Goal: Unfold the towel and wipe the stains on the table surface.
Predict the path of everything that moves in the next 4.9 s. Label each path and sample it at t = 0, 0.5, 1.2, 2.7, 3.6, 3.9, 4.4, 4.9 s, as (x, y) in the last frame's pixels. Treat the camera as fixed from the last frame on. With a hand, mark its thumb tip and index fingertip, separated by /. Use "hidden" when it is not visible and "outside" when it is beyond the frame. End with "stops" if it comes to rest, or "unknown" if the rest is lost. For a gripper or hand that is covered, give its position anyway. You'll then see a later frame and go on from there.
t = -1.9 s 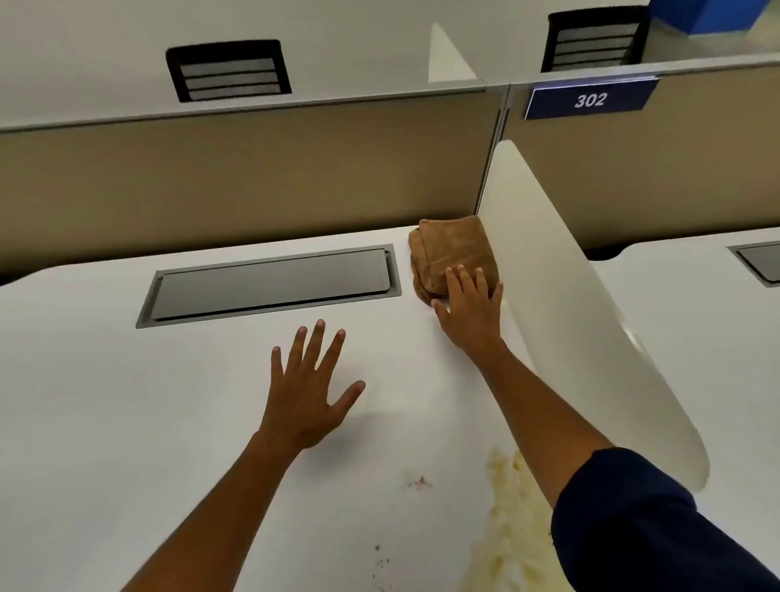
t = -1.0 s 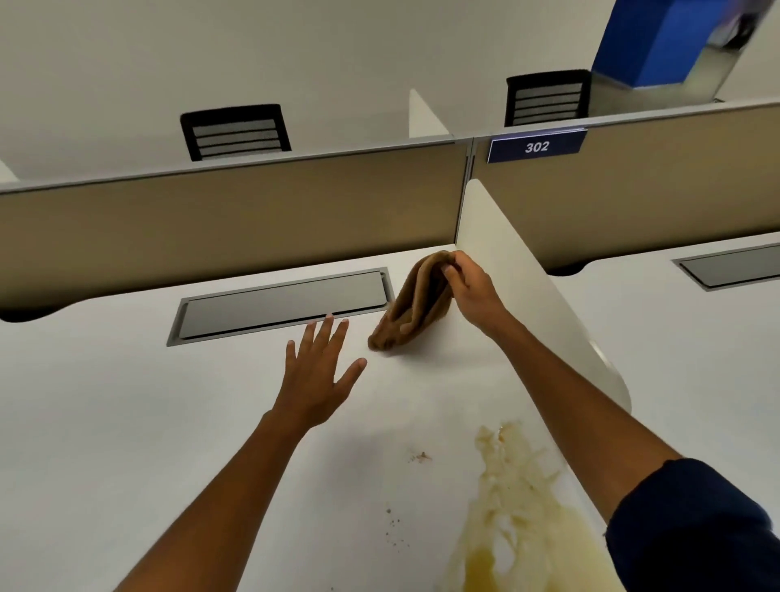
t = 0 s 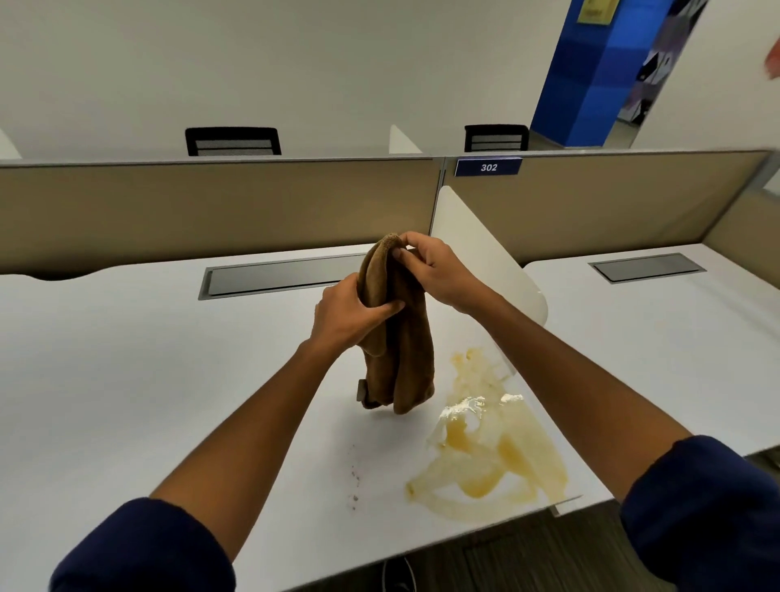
brown towel: (397, 327) (426, 314) (457, 237) (464, 341) (490, 415) (491, 424) stops
left hand: (404, 300)/(374, 283) (373, 309)/(377, 306) (412, 244)/(410, 247) (455, 393)/(459, 381) (467, 495)/(483, 468) (480, 508)/(468, 455) (344, 418)/(318, 387) (339, 421)/(313, 393)
right hand: (397, 250)/(388, 252) (445, 239)/(434, 242) (490, 205)/(482, 206) (447, 341)/(449, 326) (481, 415)/(484, 394) (479, 422)/(487, 399) (459, 424)/(486, 393) (476, 414)/(479, 402)

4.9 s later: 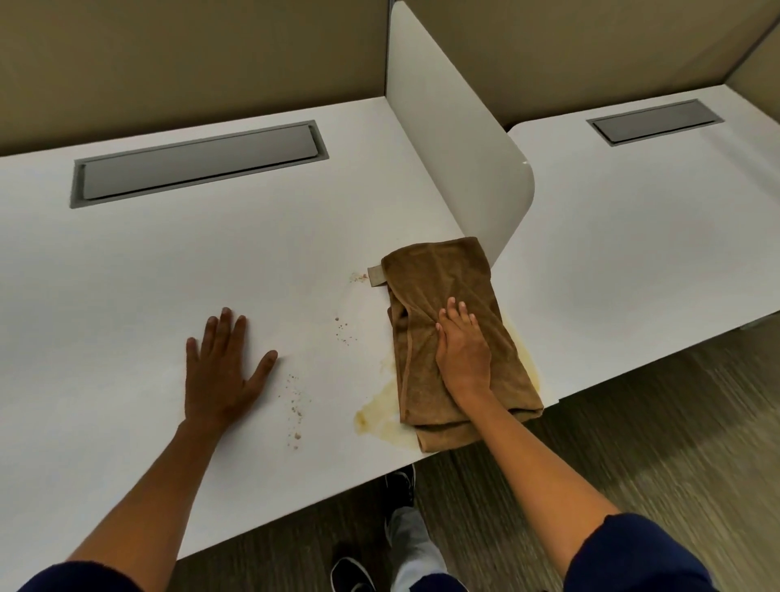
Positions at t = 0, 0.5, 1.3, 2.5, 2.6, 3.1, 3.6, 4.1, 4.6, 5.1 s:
brown towel: (456, 342) (436, 366) (414, 388) (453, 356) (450, 359) (396, 398) (421, 382) (382, 405) (414, 407) (476, 370)
left hand: (270, 354)/(238, 320) (265, 380)/(235, 344) (263, 396)/(233, 359) (264, 394)/(233, 358) (265, 395)/(232, 358) (264, 395)/(234, 360) (263, 395)/(235, 359) (259, 393)/(235, 359) (262, 388)/(244, 350) (274, 383)/(252, 346)
right hand: (439, 326)/(444, 310) (424, 364)/(424, 347) (378, 393)/(400, 383) (426, 340)/(431, 330) (417, 347)/(423, 335) (361, 417)/(372, 376) (400, 368)/(407, 353) (342, 401)/(361, 397) (402, 412)/(414, 400) (463, 361)/(472, 353)

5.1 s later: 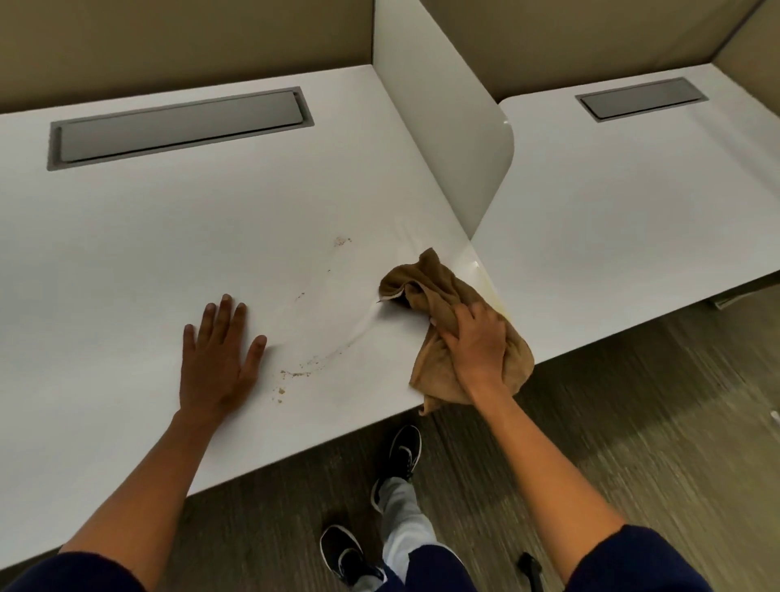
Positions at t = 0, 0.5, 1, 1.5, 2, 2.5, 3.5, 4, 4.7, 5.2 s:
brown towel: (457, 330) (460, 339) (468, 305) (443, 259) (458, 318) (453, 323) (417, 223) (344, 266) (322, 393) (395, 339)
left hand: (258, 339)/(237, 306) (257, 338)/(237, 307) (259, 339)/(238, 306) (257, 338)/(237, 305) (258, 338)/(238, 306) (256, 337)/(234, 306) (247, 334)/(227, 304) (235, 331)/(202, 299) (206, 387)/(161, 358) (217, 379)/(184, 349)
right hand: (444, 321)/(453, 314) (461, 345)/(470, 332) (459, 275)/(460, 266) (432, 229)/(438, 224) (444, 317)/(450, 313) (440, 311)/(448, 303) (388, 196)/(394, 189) (313, 263)/(314, 260) (305, 441)/(280, 398) (388, 338)/(378, 303)

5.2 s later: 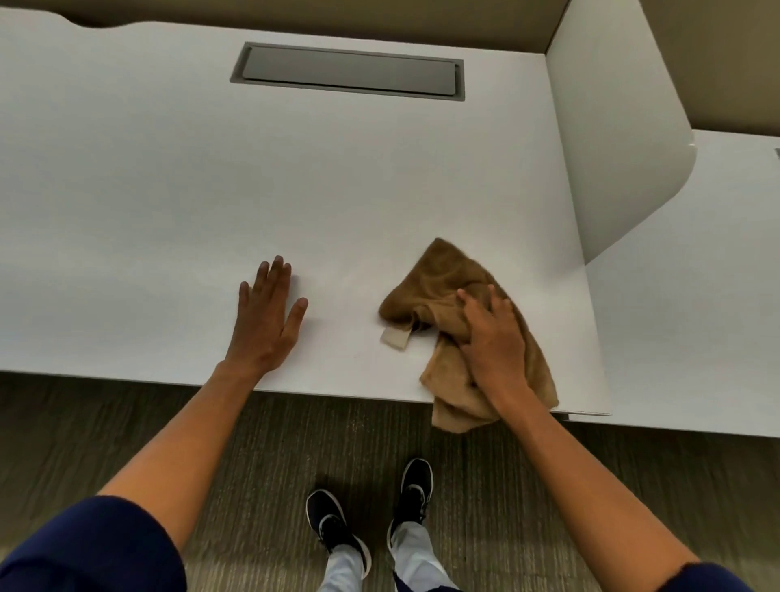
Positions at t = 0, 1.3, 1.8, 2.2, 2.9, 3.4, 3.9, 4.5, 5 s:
brown towel: (469, 332) (391, 336) (429, 374) (517, 339) (516, 335) (516, 254) (485, 230) (380, 313) (391, 347)
left hand: (299, 302)/(282, 265) (300, 284)/(295, 254) (313, 291)/(301, 258) (319, 284)/(306, 253) (322, 286)/(308, 253) (321, 285)/(307, 251) (317, 283)/(307, 252) (294, 277)/(285, 247) (303, 280)/(290, 251)
right hand: (463, 328)/(465, 291) (346, 346)/(340, 327) (391, 399)/(392, 382) (494, 321)/(504, 311) (487, 330)/(497, 301) (525, 222)/(526, 211) (469, 204)/(473, 188) (337, 312)/(335, 285) (369, 356)/(362, 326)

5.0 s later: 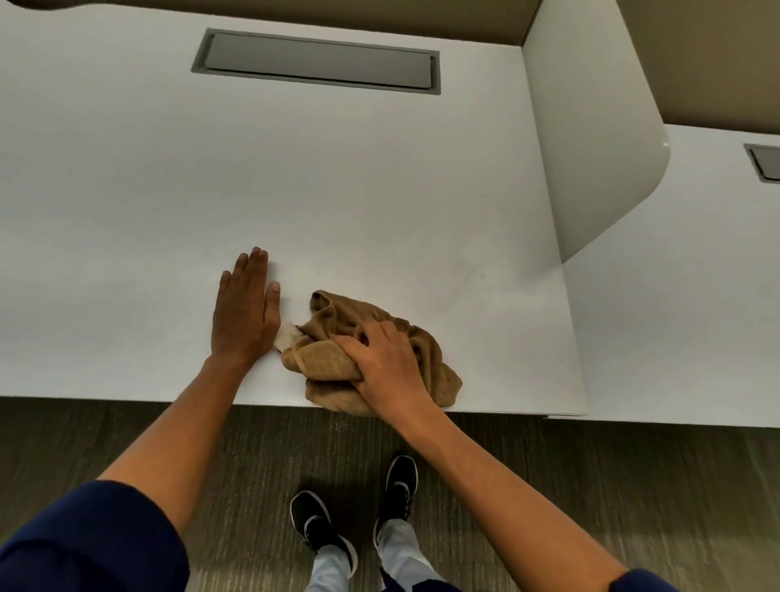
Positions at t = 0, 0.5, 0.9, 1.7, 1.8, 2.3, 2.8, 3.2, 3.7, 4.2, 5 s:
brown towel: (366, 354) (455, 314) (496, 240) (392, 231) (363, 255) (328, 321) (401, 287) (496, 241) (442, 267) (371, 365) (421, 353)
left hand: (272, 285)/(258, 255) (274, 285)/(259, 254) (278, 286)/(267, 256) (275, 284)/(267, 255) (272, 284)/(267, 253) (282, 302)/(266, 254) (256, 287)/(250, 251) (274, 284)/(252, 252) (277, 283)/(254, 253) (268, 292)/(256, 258) (292, 292)/(279, 258)
right hand: (342, 364)/(335, 333) (467, 291)/(469, 276) (521, 217)/(523, 208) (365, 224)/(369, 197) (333, 251)/(336, 221) (287, 336)/(296, 310) (412, 260)/(413, 248) (519, 212)/(517, 201) (419, 269)/(416, 245) (341, 387)/(335, 352) (391, 361)/(415, 329)

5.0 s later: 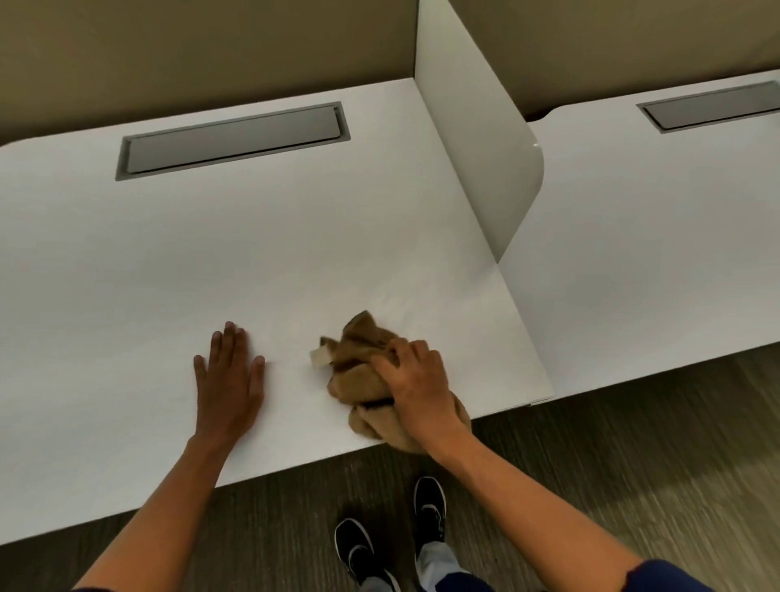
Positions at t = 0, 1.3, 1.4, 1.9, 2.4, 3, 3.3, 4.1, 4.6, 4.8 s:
brown towel: (388, 385) (413, 236) (393, 245) (349, 334) (409, 340) (482, 326) (474, 307) (458, 257) (493, 322) (503, 343)
left hand: (255, 361)/(236, 332) (267, 313)/(252, 286) (267, 312)/(252, 286) (263, 313)/(249, 286) (270, 326)/(254, 299) (277, 328)/(255, 300) (281, 328)/(256, 300) (278, 327)/(257, 299) (272, 332)/(257, 304) (271, 345)/(256, 312)
right hand: (361, 400)/(376, 363) (406, 220)/(407, 211) (378, 246)/(382, 229) (344, 352)/(332, 327) (415, 326)/(399, 281) (465, 334)/(467, 301) (463, 287)/(463, 265) (450, 252)/(450, 240) (483, 323)/(487, 303) (490, 343)/(500, 322)

